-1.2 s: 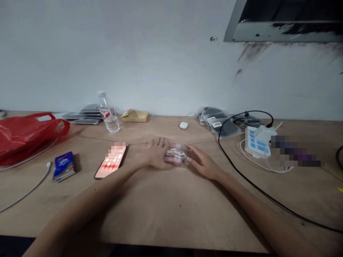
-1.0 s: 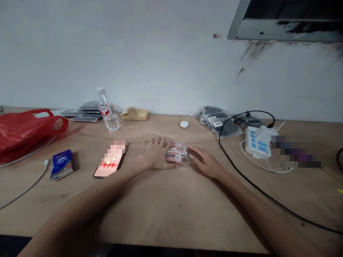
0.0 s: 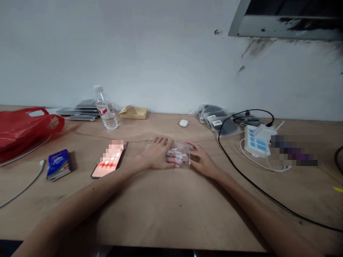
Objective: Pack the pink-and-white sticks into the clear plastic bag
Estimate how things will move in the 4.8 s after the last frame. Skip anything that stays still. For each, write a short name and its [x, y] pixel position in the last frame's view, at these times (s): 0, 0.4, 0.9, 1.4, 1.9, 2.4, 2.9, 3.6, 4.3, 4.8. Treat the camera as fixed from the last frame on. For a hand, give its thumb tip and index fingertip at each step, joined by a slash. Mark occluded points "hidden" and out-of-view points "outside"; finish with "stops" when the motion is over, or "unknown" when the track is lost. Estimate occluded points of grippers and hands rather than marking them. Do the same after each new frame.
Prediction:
pink-and-white beaded jump rope bundle: [171, 154] [175, 153] [181, 154] [189, 152] [196, 150] [193, 157] [177, 158] [176, 156] [175, 154] [176, 153]
clear plastic bag: [170, 153] [170, 154] [169, 153] [169, 153] [167, 146] [161, 133] stops
left hand: [178, 167]/[175, 146] [177, 168]/[173, 145] [176, 166]/[173, 145] [176, 166]/[173, 143] [171, 158]/[165, 140] [163, 142]/[164, 136] [186, 174]/[181, 150] [176, 160]/[177, 151] [186, 151]/[188, 153] [187, 154]/[187, 153]
right hand: [185, 159]/[180, 152] [190, 155]/[185, 154] [188, 161]/[183, 144] [194, 163]/[189, 146] [198, 157]/[196, 146] [198, 167]/[194, 154] [186, 150]/[183, 141] [191, 146]/[184, 147] [175, 125]/[162, 125] [175, 125]/[164, 127]

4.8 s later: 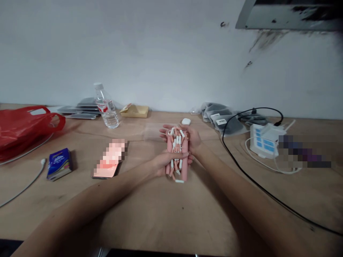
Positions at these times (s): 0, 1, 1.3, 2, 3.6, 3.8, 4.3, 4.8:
pink-and-white beaded jump rope bundle: [178, 153] [176, 153] [175, 138] [173, 154] stops
left hand: [190, 154]/[189, 153] [189, 155]/[190, 155] [170, 150]/[171, 145] [182, 164]/[175, 150] unknown
right hand: [178, 124]/[165, 125] [180, 119]/[165, 124] [185, 119]/[173, 125] [184, 166]/[180, 145] [184, 165]/[182, 145] [184, 165]/[182, 144] [179, 167]/[174, 146] [179, 168]/[177, 150]

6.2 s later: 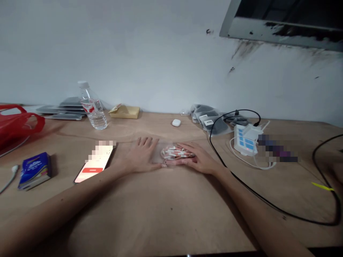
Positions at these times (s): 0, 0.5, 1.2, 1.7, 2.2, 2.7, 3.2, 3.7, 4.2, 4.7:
pink-and-white beaded jump rope bundle: [177, 154] [174, 152] [168, 153] [165, 153] [161, 153] [162, 152] [162, 152] [162, 151] [163, 152] [165, 152]
clear plastic bag: [155, 152] [157, 151] [156, 152] [158, 153] [158, 153] [159, 152] [159, 152] [159, 151] [160, 152] [167, 154]
left hand: [166, 165]/[159, 140] [167, 163]/[161, 142] [167, 163]/[161, 141] [169, 164]/[163, 142] [170, 165]/[164, 144] [169, 163]/[165, 144] [169, 161]/[165, 144] [168, 163]/[165, 143] [168, 159]/[164, 142] [159, 151]/[160, 144]
right hand: [182, 159]/[177, 146] [192, 137]/[183, 135] [183, 155]/[177, 142] [176, 163]/[172, 145] [178, 157]/[178, 141] [178, 156]/[173, 145] [183, 151]/[177, 146] [172, 164]/[172, 144] [174, 160]/[172, 147] [179, 157]/[176, 141]

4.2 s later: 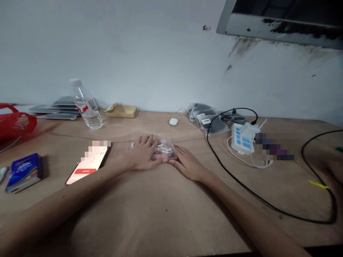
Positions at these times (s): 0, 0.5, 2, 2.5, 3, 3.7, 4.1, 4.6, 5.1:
pink-and-white beaded jump rope bundle: [159, 151] [161, 152] [160, 151] [160, 151] [164, 156] [160, 147] stops
clear plastic bag: [155, 151] [163, 154] [162, 153] [162, 153] [164, 157] [157, 147] stops
left hand: [164, 159]/[161, 142] [154, 151]/[157, 143] [152, 154]/[152, 143] [153, 155]/[152, 144] [158, 160]/[161, 150] [161, 153]/[156, 139] [163, 153]/[162, 138] [162, 154]/[161, 138] [161, 156]/[159, 136]
right hand: [170, 159]/[168, 146] [175, 156]/[172, 140] [176, 160]/[174, 143] [177, 160]/[174, 143] [178, 150]/[178, 137] [176, 155]/[175, 140] [174, 155]/[175, 140] [175, 154]/[172, 144] [177, 152]/[172, 144]

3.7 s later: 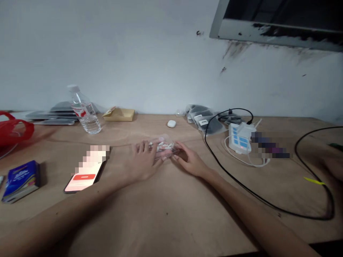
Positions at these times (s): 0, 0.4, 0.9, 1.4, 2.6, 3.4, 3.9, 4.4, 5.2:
pink-and-white beaded jump rope bundle: [159, 149] [160, 147] [158, 148] [158, 149] [170, 146] [169, 148] [181, 147] [167, 154] [162, 157]
clear plastic bag: [156, 149] [157, 147] [155, 149] [155, 149] [153, 148] [153, 149] [148, 143] [154, 133] [142, 130]
left hand: [160, 156]/[155, 141] [163, 155]/[161, 140] [162, 157]/[160, 140] [161, 158]/[158, 139] [159, 158]/[155, 139] [159, 159]/[156, 140] [152, 150]/[148, 137] [157, 137]/[156, 130] [160, 167]/[161, 151]
right hand: [175, 157]/[174, 142] [174, 157]/[174, 142] [174, 156]/[171, 146] [176, 154]/[171, 146] [183, 148]/[180, 133] [173, 155]/[171, 142] [183, 153]/[180, 142] [169, 161]/[167, 149] [169, 170]/[166, 146]

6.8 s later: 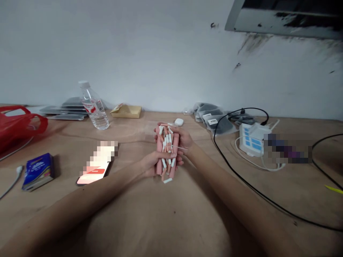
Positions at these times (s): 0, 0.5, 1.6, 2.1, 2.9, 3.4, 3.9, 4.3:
left hand: [178, 157]/[180, 155] [176, 161]/[180, 156] [175, 162]/[184, 162] [175, 161]/[187, 158] [165, 157]/[161, 146] [172, 159]/[170, 145] [171, 161]/[170, 142] [173, 166]/[174, 148]

